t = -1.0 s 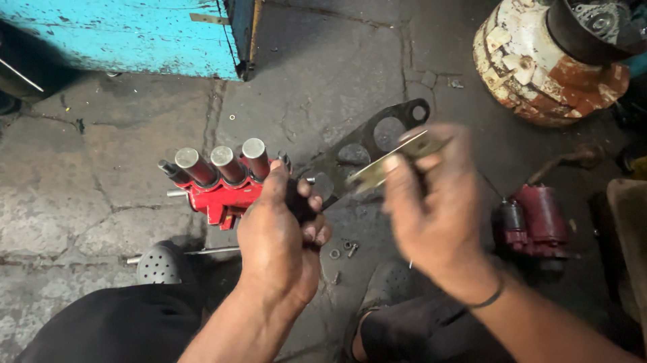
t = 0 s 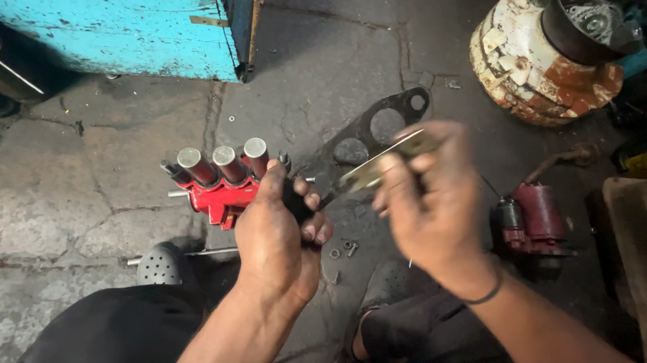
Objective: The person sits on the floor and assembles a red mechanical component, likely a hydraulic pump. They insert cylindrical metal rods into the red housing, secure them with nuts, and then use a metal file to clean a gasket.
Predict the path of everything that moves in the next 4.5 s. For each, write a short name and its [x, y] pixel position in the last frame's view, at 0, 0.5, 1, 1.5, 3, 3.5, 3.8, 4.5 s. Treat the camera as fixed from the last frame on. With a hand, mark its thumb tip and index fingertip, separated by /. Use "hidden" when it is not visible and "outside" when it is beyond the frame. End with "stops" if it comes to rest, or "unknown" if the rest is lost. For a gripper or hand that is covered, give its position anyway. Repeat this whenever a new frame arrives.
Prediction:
black gasket with round holes: [350, 154] [351, 156] [344, 151] [335, 173] [341, 187] [350, 171] [350, 170] [356, 174]
flat brass-colored metal strip: [389, 160] [406, 154] [377, 171] [394, 181] [422, 164] [461, 112] [434, 110] [410, 123]
left hand: [273, 165]/[289, 178] [274, 165]/[291, 182] [262, 159]/[285, 179] [330, 172]/[314, 190] [290, 156]/[314, 186] [271, 166]/[294, 191] [272, 170]/[299, 197] [278, 171]/[302, 196]
right hand: [387, 155]/[402, 143] [404, 147]/[424, 132] [379, 166]/[391, 156] [404, 172]/[406, 168] [437, 157]/[445, 157] [471, 108]/[493, 85] [444, 100]/[461, 85] [411, 114]/[423, 92]

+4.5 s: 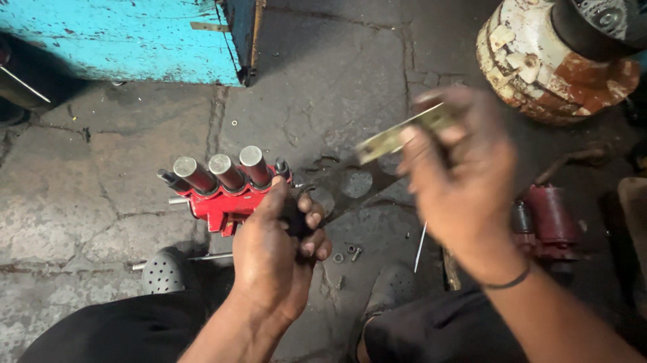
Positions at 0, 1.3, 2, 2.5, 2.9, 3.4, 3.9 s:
black gasket with round holes: [354, 184] [350, 201] [353, 187] [349, 187] [348, 184] [354, 186] [348, 203]
flat brass-colored metal strip: [406, 133] [371, 157] [418, 133] [450, 125] [429, 126] [423, 128] [370, 166]
left hand: [274, 182]/[298, 207] [284, 182]/[308, 198] [270, 181]/[291, 204] [266, 182]/[289, 207] [266, 180]/[290, 204] [270, 180]/[294, 206] [276, 178]/[299, 201]
right hand: [407, 124]/[419, 101] [368, 145]/[380, 133] [428, 129]/[444, 107] [461, 112]/[479, 94] [443, 117]/[458, 98] [434, 120]/[448, 106] [375, 163]/[385, 136]

